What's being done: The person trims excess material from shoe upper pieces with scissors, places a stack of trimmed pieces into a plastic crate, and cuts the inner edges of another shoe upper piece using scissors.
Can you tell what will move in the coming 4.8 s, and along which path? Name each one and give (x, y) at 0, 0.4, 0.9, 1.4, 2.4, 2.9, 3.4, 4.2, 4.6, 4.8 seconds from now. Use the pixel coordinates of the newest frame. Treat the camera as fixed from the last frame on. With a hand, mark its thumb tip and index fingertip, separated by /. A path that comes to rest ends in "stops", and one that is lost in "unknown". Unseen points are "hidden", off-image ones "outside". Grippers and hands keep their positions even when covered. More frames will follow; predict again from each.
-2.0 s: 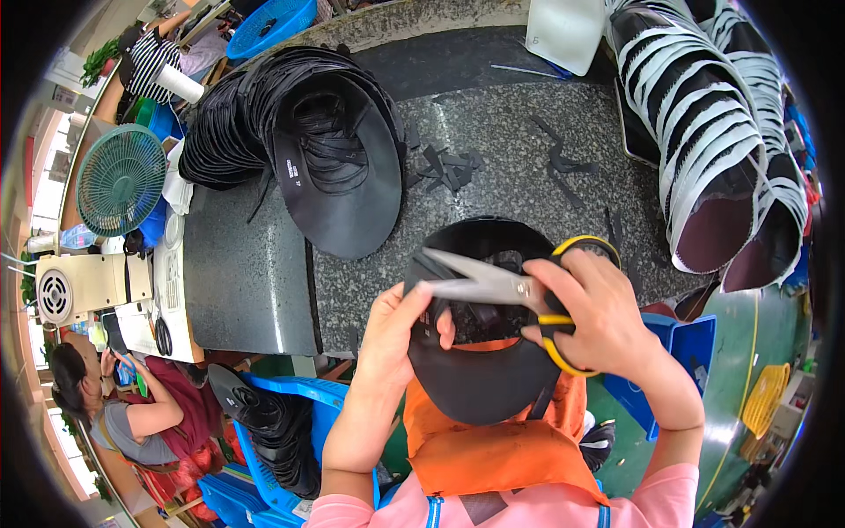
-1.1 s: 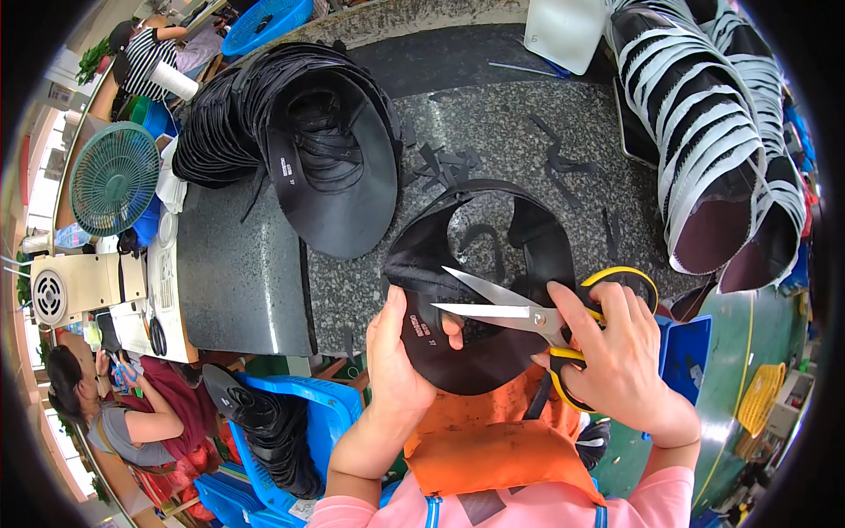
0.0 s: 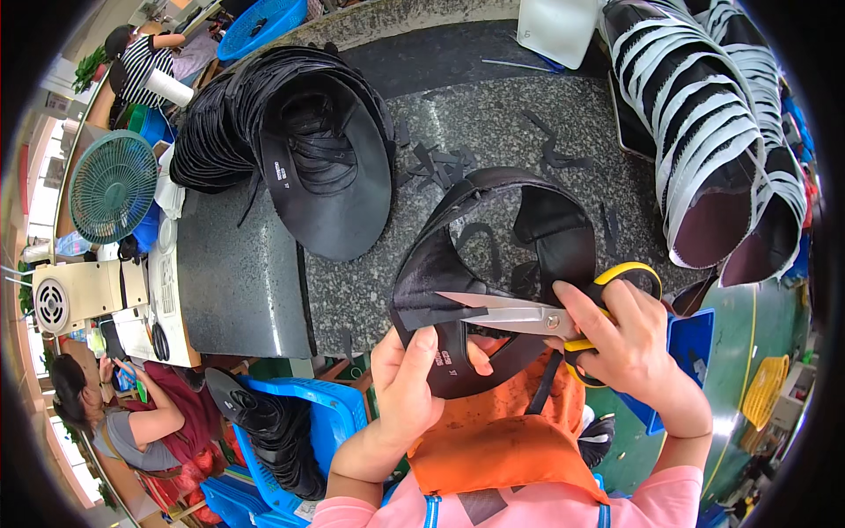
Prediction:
yellow-handled scissors: (554, 321) (568, 316) (569, 328) (607, 263) (613, 238) hidden hidden hidden (633, 247) (623, 299)
black shoe upper: (486, 284) (494, 287) (507, 299) (510, 288) hidden hidden hidden hidden hidden hidden
left hand: (421, 330)/(458, 306) (429, 342)/(466, 311) (457, 356)/(491, 326) (439, 314)/(437, 281) unknown
right hand: (574, 336)/(561, 284) (582, 330)/(570, 281) (591, 333)/(569, 290) (574, 307)/(596, 243) (552, 209)/(568, 185) (535, 193)/(556, 174) (512, 173)/(529, 142) (536, 179)/(551, 147) (597, 280)/(618, 243) (600, 326)/(617, 288)

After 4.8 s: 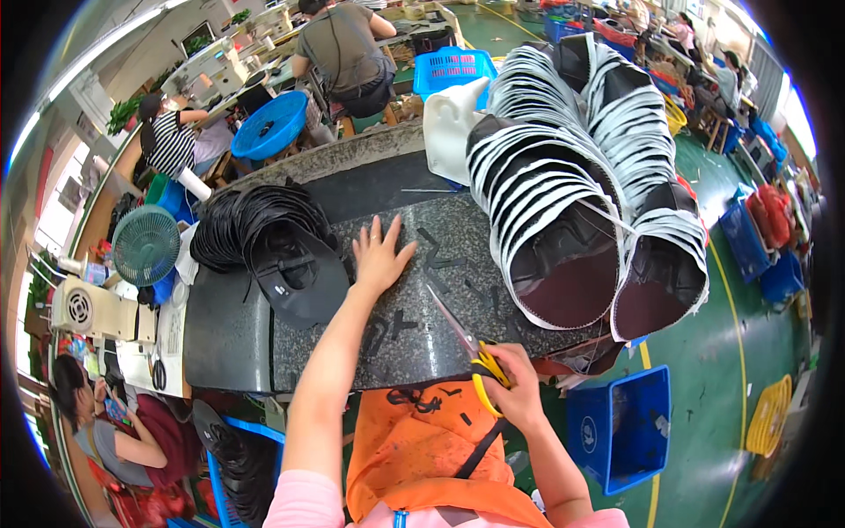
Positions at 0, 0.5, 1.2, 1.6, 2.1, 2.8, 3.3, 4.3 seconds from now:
yellow-handled scissors: (475, 354) (545, 370) (555, 393) (569, 397) (503, 367) (458, 274) stops
large stack of black shoe uppers: (268, 244) (268, 244) (268, 244) (268, 244) (268, 244) (268, 244) (283, 202) (227, 484)
left hand: (412, 247)/(396, 219) (444, 307)/(447, 289) (427, 363)/(424, 328) (483, 275)/(461, 239) (497, 425)/(495, 422) (230, 273)/(228, 284) (243, 216)/(221, 240) (260, 518)/(256, 526)
right hand: (479, 381)/(486, 350) (545, 402)/(553, 374) (549, 423)/(562, 397) (559, 428)/(575, 400) (512, 397)/(515, 371) (366, 304)/(377, 250) (346, 169)/(336, 144) (181, 431)/(166, 443)

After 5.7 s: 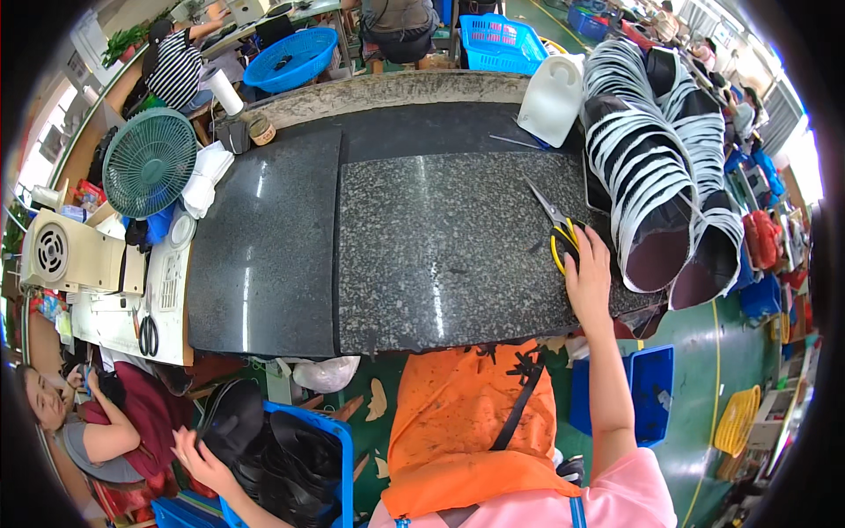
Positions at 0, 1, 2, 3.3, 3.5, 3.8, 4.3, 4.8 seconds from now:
yellow-handled scissors: (558, 224) (503, 333) (509, 326) (538, 332) (546, 324) (551, 320) (553, 320) (538, 318)
black shoe upper: hidden (447, 273) (459, 293) (469, 318) (470, 318) (471, 322) (457, 331) (450, 333)
left hand: (196, 443)/(191, 434) (401, 248)/(387, 242) (434, 308)/(423, 275) (448, 333)/(429, 296) (450, 332)/(431, 298) (457, 328)/(433, 285) (430, 331)/(416, 302) (425, 330)/(411, 305)
right hand: (571, 255)/(578, 230) (513, 367)/(507, 318) (501, 371)/(517, 323) (562, 361)/(553, 320) (569, 353)/(558, 313) (568, 350)/(556, 308) (564, 337)/(552, 306) (551, 335)/(541, 303)

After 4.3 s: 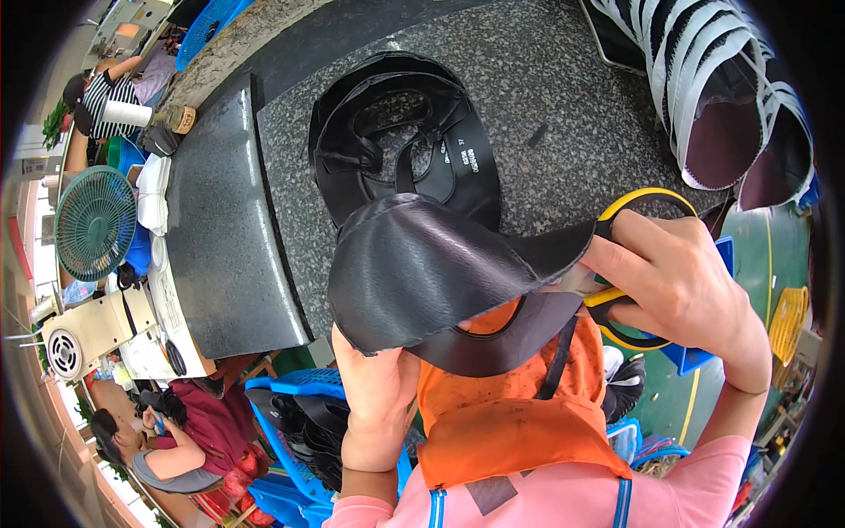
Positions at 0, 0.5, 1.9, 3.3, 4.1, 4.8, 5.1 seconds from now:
yellow-handled scissors: (584, 279) (556, 280) (528, 298) (513, 266) (523, 286) (516, 301) (518, 304)
black shoe upper: (452, 281) (441, 287) (418, 291) (439, 269) (444, 281) (455, 295) (466, 297)
left hand: (398, 306)/(376, 263) (389, 309)/(370, 270) (362, 309)/(359, 272) (348, 297)/(384, 293) (361, 324)/(400, 301) (378, 361)/(424, 312) (395, 366)/(452, 320)
right hand: (606, 292)/(582, 247) (584, 291)/(561, 246) (558, 322)/(514, 257) (552, 304)/(517, 239) (586, 313)/(523, 252) (568, 299)/(506, 259) (556, 290)/(502, 261)

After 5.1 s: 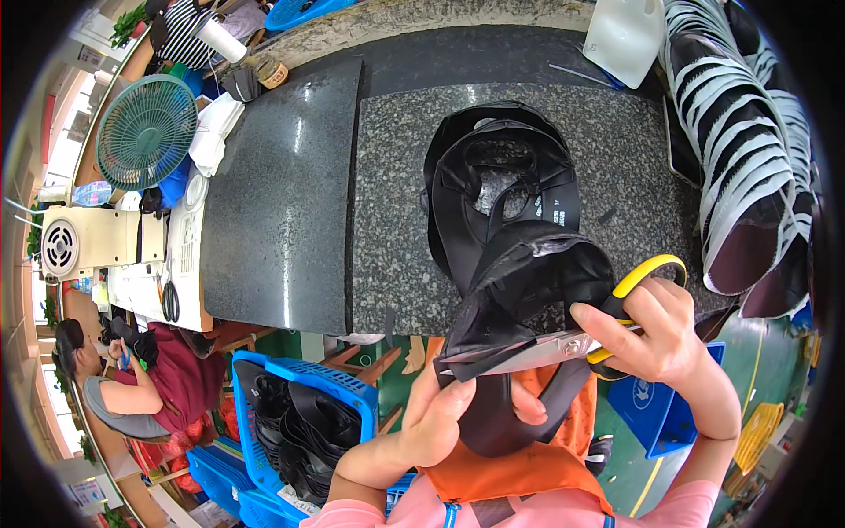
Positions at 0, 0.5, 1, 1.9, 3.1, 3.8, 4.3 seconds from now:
yellow-handled scissors: (574, 346) (620, 280) (607, 314) (619, 339) (620, 351) (617, 364) (613, 357)
black shoe upper: (522, 333) (521, 337) (491, 362) (473, 374) (471, 378) (477, 387) (488, 369)
left hand: (468, 374)/(519, 346) (437, 333)/(485, 321) (499, 308)/(507, 263) (472, 339)/(482, 286) (482, 385)/(487, 306) (494, 402)/(526, 321) (478, 344)/(477, 274)
right hand: (599, 342)/(579, 307) (585, 326)/(603, 266) (577, 373)/(591, 300) (636, 351)/(634, 307) (642, 361)/(636, 322) (646, 363)/(637, 329) (644, 355)/(633, 324)

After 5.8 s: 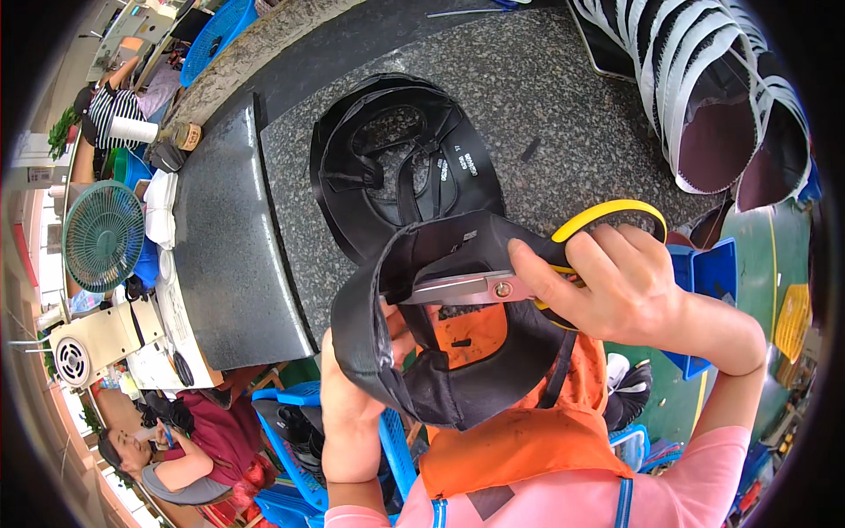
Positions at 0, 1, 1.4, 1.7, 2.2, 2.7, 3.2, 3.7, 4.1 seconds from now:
yellow-handled scissors: (515, 285) (568, 315) (570, 329) (574, 334) (584, 342) (580, 346) (570, 355) (563, 358) (579, 320)
black shoe upper: (449, 321) (468, 318) (465, 331) (467, 338) (471, 350) (486, 363) (503, 381) (498, 401) (307, 347)
left hand: (388, 327)/(387, 275) (397, 270)/(417, 265) (396, 283)/(413, 257) (404, 297)/(416, 249) (413, 309)/(426, 256) (430, 320)/(444, 266) (454, 338)/(476, 282) (463, 358)/(499, 307) (255, 295)/(278, 280)
right hand: (556, 274)/(525, 251) (599, 305)/(574, 274) (606, 311)/(578, 284) (603, 323)/(585, 288) (618, 325)/(588, 301) (619, 328)/(585, 302) (632, 331)/(575, 310) (600, 331)/(565, 315) (605, 306)/(573, 288)

